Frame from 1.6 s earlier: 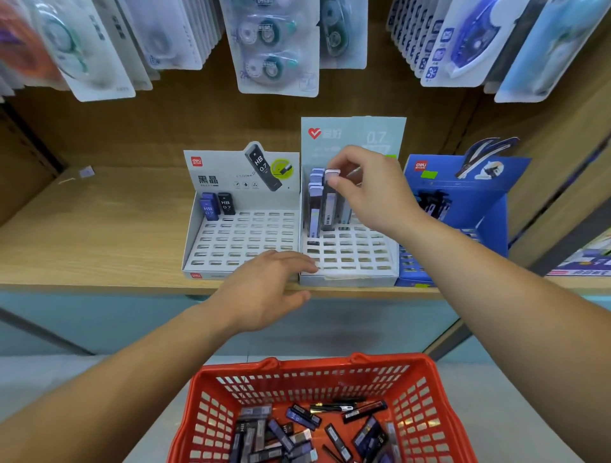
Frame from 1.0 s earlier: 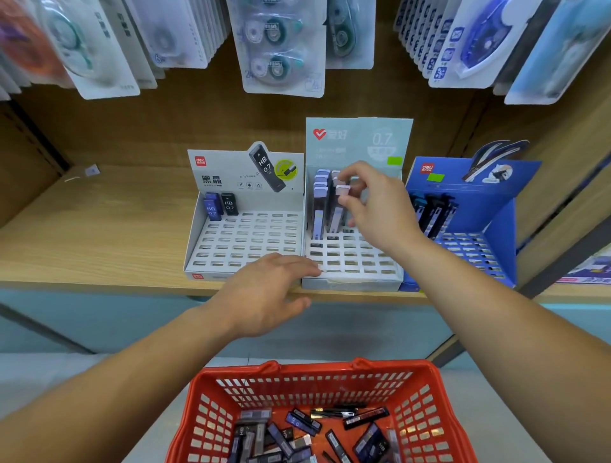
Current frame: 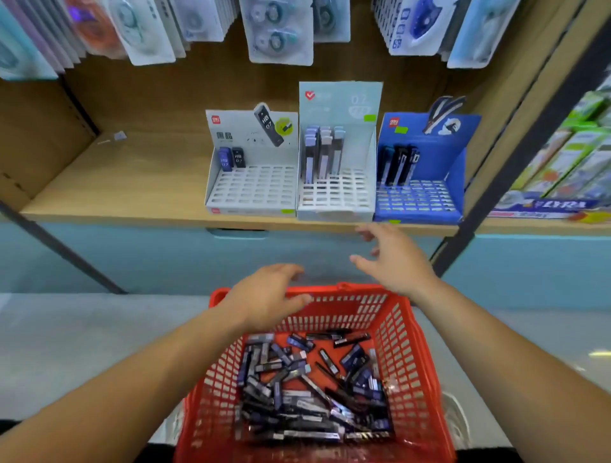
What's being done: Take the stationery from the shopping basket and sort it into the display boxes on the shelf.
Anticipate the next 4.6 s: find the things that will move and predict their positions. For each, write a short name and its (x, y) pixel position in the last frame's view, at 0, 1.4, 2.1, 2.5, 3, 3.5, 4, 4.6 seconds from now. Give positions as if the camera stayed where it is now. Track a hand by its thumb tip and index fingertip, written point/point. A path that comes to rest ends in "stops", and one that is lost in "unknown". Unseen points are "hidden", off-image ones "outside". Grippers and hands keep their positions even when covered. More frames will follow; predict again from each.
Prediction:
bunch of pencil lead cases: hidden (291, 408) (293, 406) (294, 396) (303, 366) (305, 371) (305, 373) (298, 375)
left hand: (311, 293)/(303, 266) (285, 418)/(283, 381) (284, 418)/(283, 381) (287, 403)/(278, 382) (293, 364)/(292, 371) (298, 356)/(302, 361) (309, 369)/(302, 361) (302, 363)/(299, 363)
right hand: (350, 259)/(355, 232) (296, 433)/(303, 399) (294, 437)/(296, 410) (302, 419)/(312, 401) (307, 376)/(313, 368) (307, 376)/(308, 369) (311, 377)/(307, 369) (306, 374)/(302, 370)

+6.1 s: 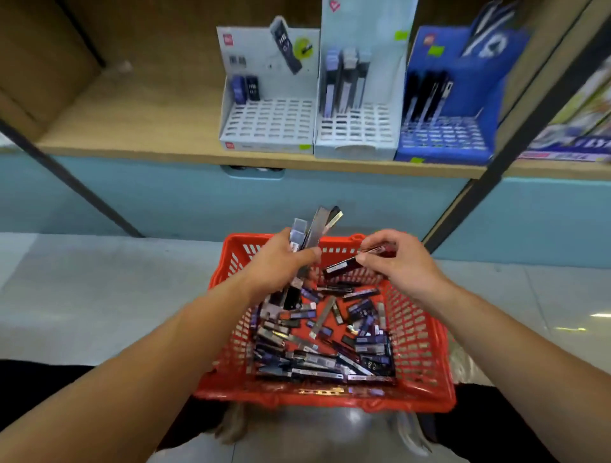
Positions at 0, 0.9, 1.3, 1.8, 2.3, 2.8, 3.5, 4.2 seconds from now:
bunch of pencil lead cases: (300, 258) (293, 266) (315, 278) (315, 253) (339, 205) (360, 157) (386, 115) (382, 121)
dark red pencil lead case: (351, 263) (395, 273) (366, 277) (372, 248) (403, 203) (485, 114) (480, 66) (471, 71)
dark teal pencil lead case: hidden (357, 269) (335, 287) (327, 275) hidden hidden hidden hidden
left hand: (318, 250)/(315, 252) (319, 249)/(311, 263) (354, 277)/(346, 252) (347, 244)/(342, 230) (378, 190)/(364, 185) (382, 161)/(373, 149) (406, 114)/(397, 106) (403, 116)/(396, 111)
right hand: (357, 256)/(360, 250) (378, 235)/(381, 245) (349, 245)/(354, 252) (366, 226)/(367, 214) (395, 176)/(401, 167) (483, 99)/(476, 89) (481, 72)/(476, 62) (472, 77)/(465, 66)

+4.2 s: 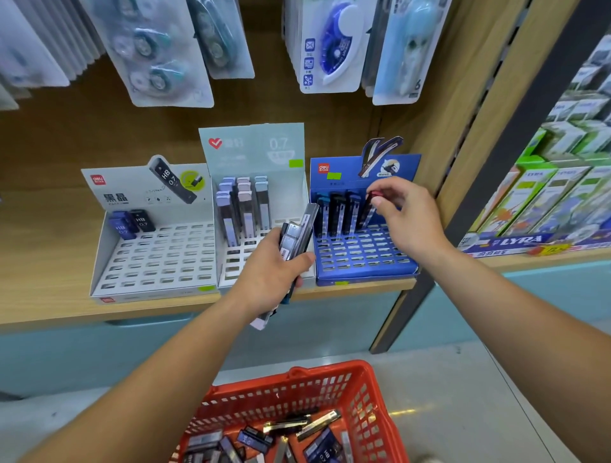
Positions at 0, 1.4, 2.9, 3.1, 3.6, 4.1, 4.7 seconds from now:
bunch of pencil lead cases: (289, 256) (288, 254) (320, 254) (314, 248) (255, 326) (157, 385) (164, 315)
pink-capped pencil lead case: hidden hidden hidden hidden (291, 286) (238, 328) (264, 287)
left hand: (312, 248)/(303, 243) (310, 246)/(302, 240) (330, 264)/(323, 249) (331, 255)/(322, 244) (292, 325)/(279, 306) (219, 367)/(198, 349) (206, 295)/(187, 293)
right hand: (375, 197)/(366, 190) (372, 207)/(363, 188) (367, 211)/(360, 212) (362, 214)/(366, 210) (278, 260)/(278, 281) (260, 291)/(264, 283) (260, 283)/(257, 286)

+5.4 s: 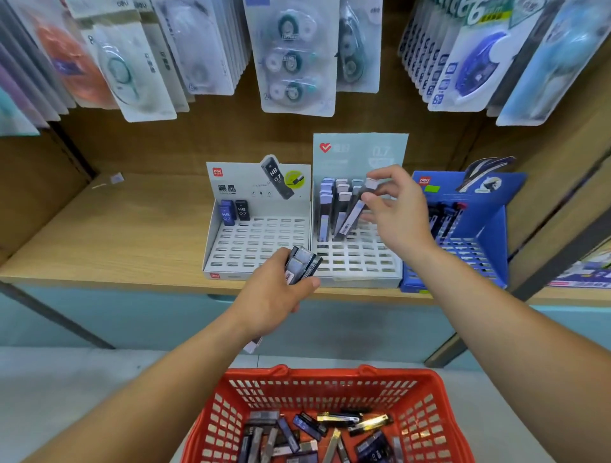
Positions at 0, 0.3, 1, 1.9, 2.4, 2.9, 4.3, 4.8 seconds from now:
bunch of pencil lead cases: (294, 274) (292, 273) (296, 278) (327, 301) (293, 291) (306, 279) (392, 262) (385, 261)
pink-capped pencil lead case: (356, 210) (354, 213) (342, 217) stops
dark teal pencil lead case: hidden hidden (310, 276) (347, 317) (367, 289) (368, 281) (434, 226) (434, 233)
left hand: (319, 273)/(308, 264) (319, 269)/(308, 265) (323, 271)/(307, 271) (360, 299)/(348, 296) (333, 279)/(321, 282) (346, 272)/(340, 262) (396, 268)/(400, 260) (393, 272)/(399, 266)
right hand: (368, 193)/(369, 177) (366, 199)/(361, 187) (348, 203)/(340, 190) (371, 276)/(363, 280) (402, 285)/(400, 285) (362, 293)/(363, 304) (449, 210)/(459, 201) (443, 220)/(453, 215)

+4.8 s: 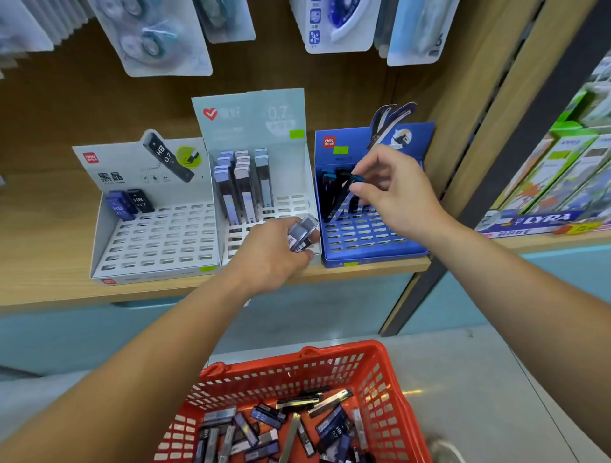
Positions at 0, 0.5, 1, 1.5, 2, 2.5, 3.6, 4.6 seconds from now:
bunch of pencil lead cases: (299, 238) (297, 235) (292, 231) (268, 246) (214, 343) (169, 322) (175, 303) (117, 277)
dark teal pencil lead case: (345, 200) (338, 200) (333, 200) stops
lavender-capped pencil lead case: hidden hidden hidden hidden (219, 321) (238, 289) (229, 295) (231, 203)
short black HB lead case: hidden hidden hidden hidden hidden (193, 287) (191, 264) (125, 246)
left hand: (309, 249)/(315, 241) (310, 247)/(315, 242) (308, 241)/(307, 238) (302, 242)/(297, 237) (267, 341)/(253, 327) (236, 319)/(199, 318) (224, 275)/(218, 287) (154, 248)/(153, 260)
right hand: (352, 184)/(356, 176) (339, 185)/(335, 178) (333, 182)/(329, 177) (321, 184)/(315, 178) (224, 300)/(229, 302) (296, 250)/(265, 249) (250, 255)/(235, 258) (242, 184)/(242, 181)

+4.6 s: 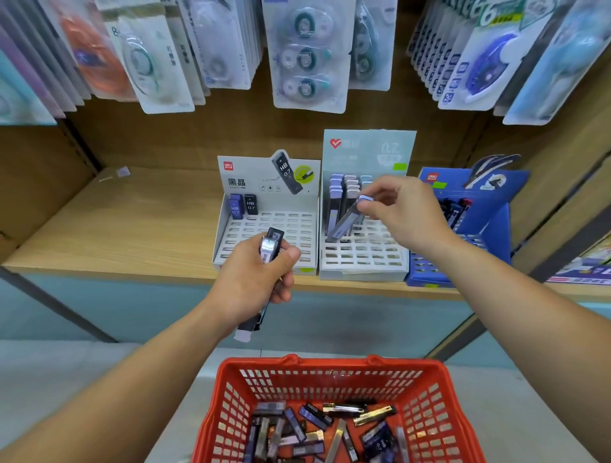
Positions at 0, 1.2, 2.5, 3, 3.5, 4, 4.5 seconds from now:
bunch of pencil lead cases: (264, 265) (277, 266) (286, 267) (212, 270) (185, 264) (192, 261) (194, 265)
lavender-capped pencil lead case: (349, 219) (334, 217) stops
short black HB lead case: (273, 242) (298, 251) (343, 271) (270, 224) (251, 206) stops
left hand: (295, 246)/(291, 255) (306, 255)/(302, 262) (322, 256)/(324, 243) (238, 244)/(243, 256) (209, 244)/(216, 247) (209, 248)/(219, 247) (217, 250)/(216, 247)
right hand: (359, 204)/(359, 201) (337, 213)/(324, 194) (337, 287)/(328, 247) (270, 208)/(261, 198) (256, 201)/(254, 193) (254, 201)/(248, 193) (249, 210)/(242, 196)

